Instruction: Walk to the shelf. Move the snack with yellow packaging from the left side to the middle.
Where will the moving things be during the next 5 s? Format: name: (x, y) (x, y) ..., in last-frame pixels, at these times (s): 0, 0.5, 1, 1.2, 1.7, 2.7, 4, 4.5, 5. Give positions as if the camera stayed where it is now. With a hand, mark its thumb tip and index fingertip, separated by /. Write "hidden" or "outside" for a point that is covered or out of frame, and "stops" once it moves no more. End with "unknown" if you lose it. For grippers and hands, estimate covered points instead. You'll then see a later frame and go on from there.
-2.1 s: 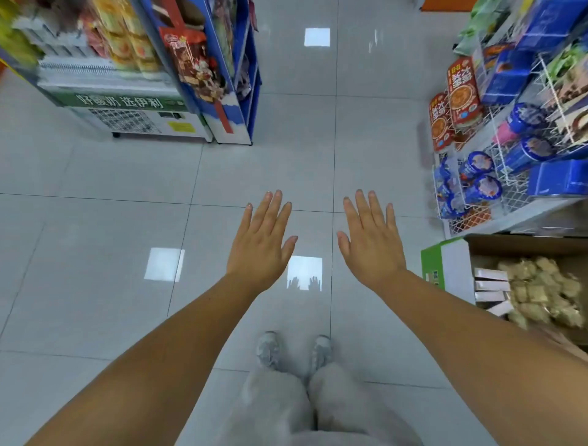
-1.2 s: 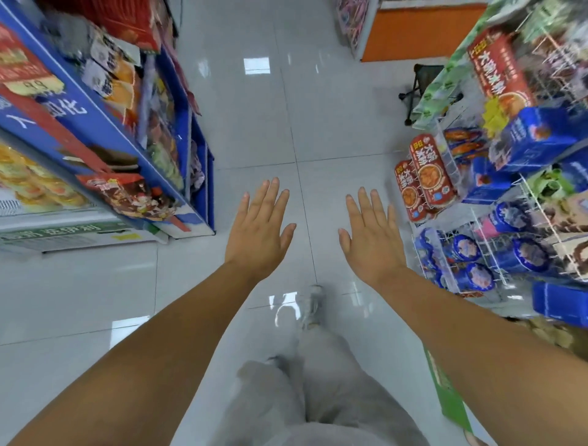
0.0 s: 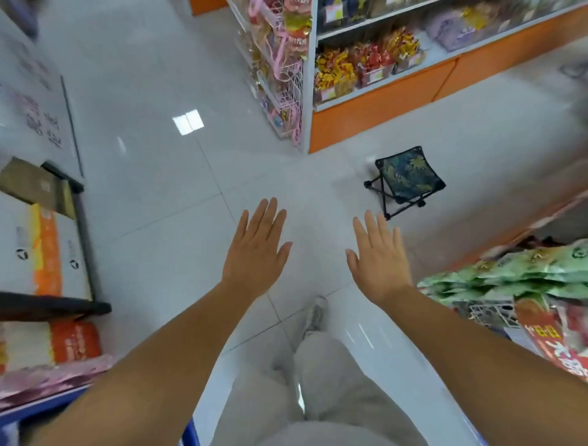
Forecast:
left hand: (288, 239)/(278, 207) (329, 104)/(323, 83) (365, 46)/(362, 36) (381, 24)/(376, 13) outside/(382, 1) (403, 27)/(388, 20) (358, 74)/(348, 63) (347, 63)/(335, 52) (344, 66)/(330, 57)
right hand: (350, 246)/(360, 214) (377, 125)/(387, 106) (407, 67)/(418, 54) (419, 40)/(426, 25) (409, 9)/outside (418, 22)/(411, 32) (372, 61)/(363, 52) (361, 54)/(357, 41) (335, 63)/(328, 54)

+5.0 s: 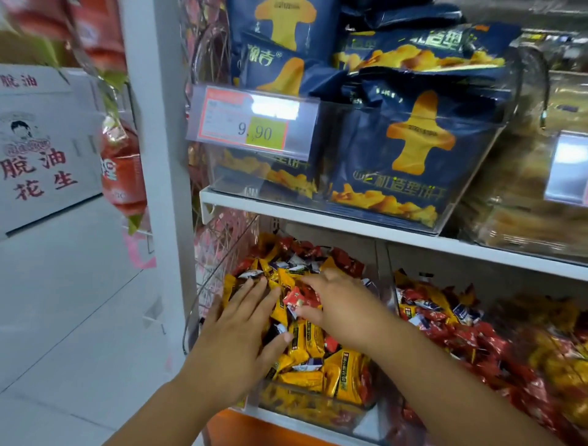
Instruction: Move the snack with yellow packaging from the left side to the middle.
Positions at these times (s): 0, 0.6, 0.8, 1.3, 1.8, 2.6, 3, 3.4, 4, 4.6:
red wrapped candy: (299, 299) (318, 287) (383, 281) hidden hidden hidden hidden hidden hidden hidden
bunch of purple and white candies: hidden hidden hidden hidden hidden (223, 316) (220, 322) (241, 317) (217, 328) (219, 327)
left hand: (287, 332)/(279, 277) (298, 323)/(290, 276) (305, 310)/(296, 280) (289, 334)/(280, 294) (265, 357)/(261, 314) (233, 318)/(236, 305) (234, 322)/(235, 307) (253, 318)/(263, 297) (237, 329)/(239, 317) (260, 345)/(239, 322)
right hand: (295, 303)/(298, 270) (329, 285)/(304, 271) (397, 285)/(366, 263) (379, 302)/(354, 279) (295, 311)/(290, 298) (267, 332)/(262, 300) (284, 316)/(278, 313) (296, 315)/(287, 301) (281, 313)/(280, 303) (258, 318)/(256, 320)

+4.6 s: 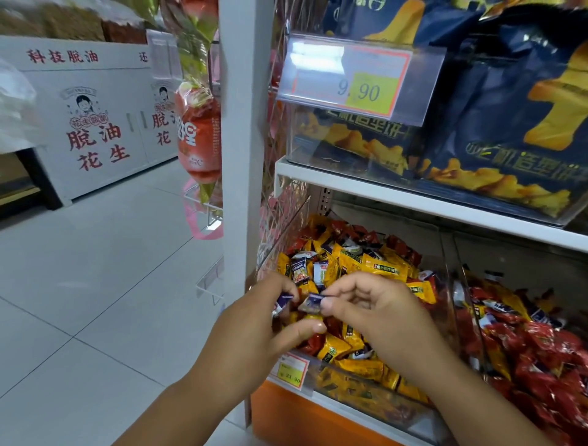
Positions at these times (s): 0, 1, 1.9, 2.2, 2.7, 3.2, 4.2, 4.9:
bunch of purple and white candies: (282, 304) (252, 305) (262, 308) (262, 308) (262, 306) (294, 305) outside hidden
bunch of purple and white candies: hidden (330, 245) (337, 276) (362, 243) (338, 251) (384, 254) outside hidden
left hand: (328, 328)/(300, 301) (273, 300)/(272, 302) (281, 309)/(279, 308) (282, 307)/(281, 309) (277, 312)/(280, 303) (313, 311)/(311, 307) outside (538, 386)/(485, 297)
right hand: (320, 300)/(320, 302) (317, 253)/(309, 242) (327, 275)/(330, 267) (357, 243)/(353, 235) (331, 254)/(326, 244) (377, 244)/(371, 230) outside outside

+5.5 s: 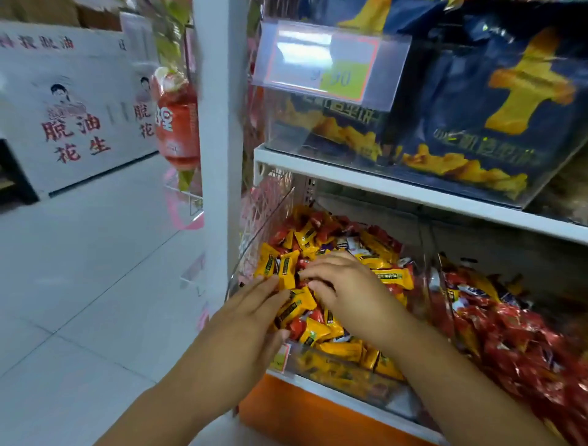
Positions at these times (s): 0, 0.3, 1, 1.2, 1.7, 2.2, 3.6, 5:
bunch of red wrapped candies: hidden hidden hidden (302, 271) (277, 282) (319, 303) (366, 290) hidden
left hand: (288, 330)/(293, 284) (278, 327)/(281, 285) (264, 311)/(265, 260) (257, 351)/(264, 299) (242, 358)/(250, 325) (295, 330)/(291, 326) (319, 291)/(323, 296) (380, 321)/(380, 290)
right hand: (306, 276)/(294, 263) (311, 283)/(293, 246) (303, 287)/(300, 280) (297, 272)/(292, 265) (262, 287)/(258, 279) (317, 317)/(303, 297) (357, 292)/(351, 296) (484, 297)/(463, 274)

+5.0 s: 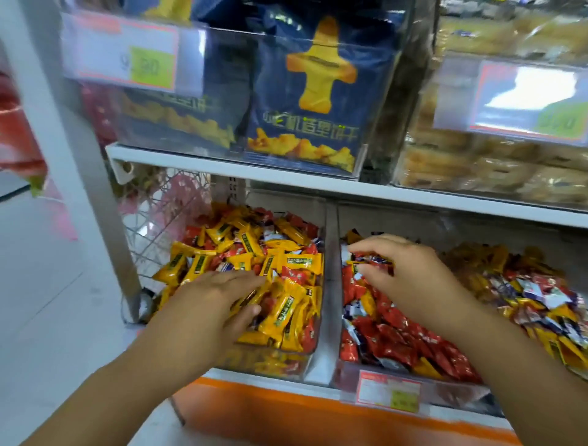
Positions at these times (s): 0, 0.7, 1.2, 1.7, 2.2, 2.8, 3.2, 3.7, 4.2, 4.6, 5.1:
red wrapped candy: hidden (280, 275) (282, 275) hidden hidden (272, 263) (378, 233) hidden hidden hidden hidden
purple and white wrapped candy: hidden hidden hidden hidden hidden hidden hidden (251, 295) (251, 295) (254, 286) (233, 272)
left hand: (264, 301)/(270, 272) (160, 352)/(181, 335) (185, 351)/(199, 333) (185, 351)/(202, 333) (186, 350)/(202, 331) (193, 347)/(208, 328) (193, 348)/(209, 329) (183, 343)/(201, 325) (191, 327)/(208, 313) (192, 330)/(207, 310) (226, 285)/(225, 245)
right hand: (356, 262)/(340, 244) (270, 288)/(259, 269) (282, 280)/(264, 271) (246, 327)/(243, 293) (246, 294)/(247, 274) (242, 277)/(237, 278) (352, 236)/(353, 233) (252, 310)/(248, 265) (242, 318)/(237, 267) (251, 295)/(241, 285) (232, 284)/(221, 271)

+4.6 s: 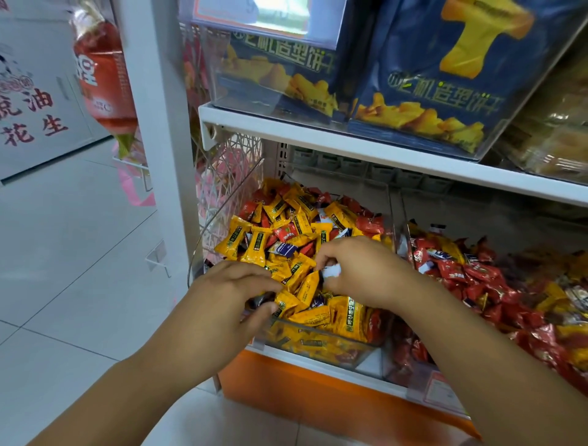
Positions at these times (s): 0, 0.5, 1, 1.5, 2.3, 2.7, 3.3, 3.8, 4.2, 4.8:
purple and white wrapped candy: (331, 270) (323, 254) (298, 255) (231, 253) (229, 267) (214, 256) (222, 263) (201, 264) (196, 270) (203, 264)
purple and white wrapped candy: (283, 249) (283, 249) (283, 249) (283, 249) (252, 257) (228, 251) (235, 258) hidden hidden hidden
purple and white wrapped candy: hidden hidden hidden hidden hidden (257, 299) (258, 269) (223, 265) (219, 270) (223, 265)
purple and white wrapped candy: hidden hidden hidden hidden hidden hidden hidden (266, 296) (266, 296) (271, 284)
left hand: (273, 306)/(284, 288) (309, 266)/(308, 225) (297, 257)/(300, 241) (233, 251)/(251, 238) (267, 263)/(264, 253) (234, 253)/(236, 252) (250, 264)/(245, 266) (230, 264)/(234, 248) (227, 270)/(233, 253) (231, 266)/(235, 256)
right hand: (323, 279)/(312, 267) (313, 266)/(305, 251) (294, 275)/(293, 248) (289, 252)/(275, 226) (263, 255)/(259, 250) (254, 301)/(239, 288) (262, 267)/(254, 259) (276, 278)/(270, 286) (262, 296)/(252, 269) (262, 285)/(265, 276)

